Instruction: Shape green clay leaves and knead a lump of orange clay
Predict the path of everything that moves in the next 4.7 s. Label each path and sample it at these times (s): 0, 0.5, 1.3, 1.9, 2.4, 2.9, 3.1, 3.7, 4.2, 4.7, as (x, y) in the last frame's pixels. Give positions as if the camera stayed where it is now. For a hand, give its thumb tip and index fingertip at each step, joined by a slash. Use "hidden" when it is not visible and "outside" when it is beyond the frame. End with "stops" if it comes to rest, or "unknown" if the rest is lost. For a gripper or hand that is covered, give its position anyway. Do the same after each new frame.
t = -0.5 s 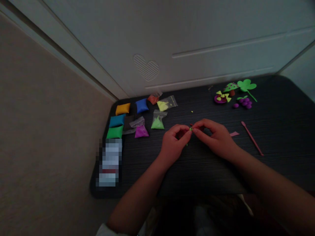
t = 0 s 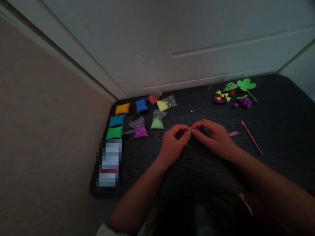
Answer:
left hand: (191, 132)/(191, 132) (191, 132)/(191, 132) (191, 132)/(191, 131) (191, 132)/(191, 131) (191, 132)/(191, 131) (189, 130)/(188, 129) (191, 130)/(190, 129) (175, 122)/(176, 120) (174, 121)/(176, 120) (189, 147)/(192, 146)
right hand: (195, 132)/(191, 131) (194, 132)/(192, 131) (194, 131)/(192, 131) (193, 131)/(191, 130) (194, 131)/(191, 130) (194, 129)/(192, 126) (194, 129)/(192, 129) (194, 129)/(192, 129) (193, 130)/(191, 130) (195, 125)/(192, 122)

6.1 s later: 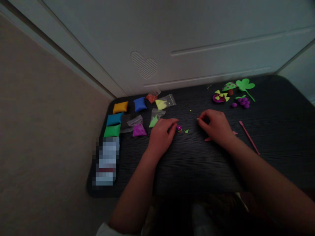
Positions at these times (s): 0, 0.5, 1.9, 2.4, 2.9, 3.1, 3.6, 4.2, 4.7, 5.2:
small lump of orange clay: (198, 119) (198, 113) (203, 111) (201, 112) (198, 114) (198, 115) (199, 114) (202, 111) stops
tiny pale green clay bit: (190, 110) (190, 110) (192, 112) (189, 111) (187, 110) (187, 110) (187, 110) (188, 111) (190, 118) (190, 118)
left hand: (176, 125)/(178, 121) (169, 123)/(170, 117) (192, 111)/(190, 111) (189, 110)/(186, 111) (186, 110)/(185, 103) (186, 111)/(185, 107) (186, 111)/(188, 106) (188, 111)/(189, 108) (187, 113)/(189, 109) (184, 110)/(185, 108)
right hand: (199, 120)/(200, 120) (201, 117)/(197, 113) (204, 111)/(206, 117) (202, 112)/(205, 118) (199, 114)/(202, 118) (199, 115)/(199, 117) (203, 111)/(201, 109) (202, 112)/(200, 112) (203, 113)/(200, 111) (204, 116)/(200, 111)

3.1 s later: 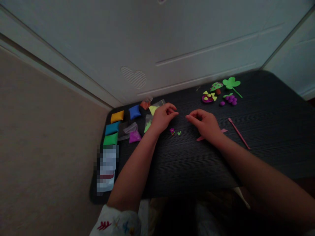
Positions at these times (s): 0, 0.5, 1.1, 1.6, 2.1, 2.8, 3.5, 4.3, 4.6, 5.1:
tiny pale green clay bit: (178, 113) (178, 113) (179, 114) (181, 120) stops
left hand: (177, 114)/(176, 110) (177, 114)/(179, 109) (180, 114)/(180, 111) (179, 115)/(181, 111) (175, 113)/(176, 111) (168, 110)/(170, 110) (157, 123)/(148, 112) (157, 124)/(150, 114) stops
right hand: (187, 117)/(189, 119) (190, 113)/(189, 112) (190, 114)/(189, 113) (192, 114)/(189, 113) (193, 117)/(189, 113) (192, 117)/(188, 114) (191, 115)/(190, 114) (188, 121)/(191, 121) (190, 121)/(191, 120) (189, 121)/(188, 118)

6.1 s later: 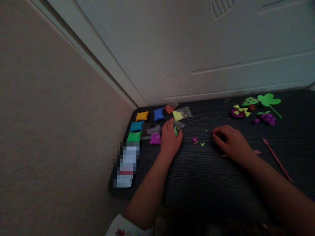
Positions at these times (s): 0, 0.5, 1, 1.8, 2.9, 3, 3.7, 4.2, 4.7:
clear bag of orange clay: (170, 108) (170, 108) (170, 108) (170, 108) (170, 108) (170, 108) (180, 109) (200, 145) (204, 154)
left hand: (180, 131)/(175, 119) (180, 131)/(175, 119) (180, 130)/(176, 119) (177, 131)/(176, 119) (176, 126)/(172, 114) (174, 119)/(169, 109) (183, 115)/(180, 118) (201, 155)/(196, 153) (203, 165)/(197, 164)
right hand: (215, 136)/(213, 134) (216, 135)/(214, 134) (215, 136)/(216, 135) (215, 137)/(217, 138) (216, 138)/(217, 138) (216, 139)/(216, 138) (220, 130)/(216, 125) (216, 141)/(209, 147) (215, 150)/(208, 149)

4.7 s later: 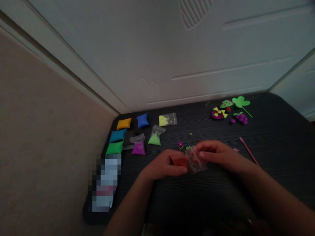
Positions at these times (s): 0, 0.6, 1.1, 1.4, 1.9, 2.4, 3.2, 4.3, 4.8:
clear bag of orange clay: (189, 161) (190, 160) (186, 148) (186, 146) (187, 144) (186, 146) (187, 145) (188, 147) (189, 148)
left hand: (188, 172)/(183, 171) (189, 171)/(185, 172) (184, 155)/(186, 155) (185, 155)/(185, 154) (183, 146)/(185, 142) (181, 143)/(184, 140) (183, 145)/(186, 141) (181, 145)/(185, 143) (184, 148)/(190, 143)
right hand: (199, 155)/(193, 155) (196, 154)/(193, 155) (200, 147)/(198, 146) (198, 147)/(193, 147) (198, 147)/(190, 140) (201, 149)/(189, 148) (199, 144)/(192, 139) (200, 148)/(190, 142) (198, 146)/(188, 142)

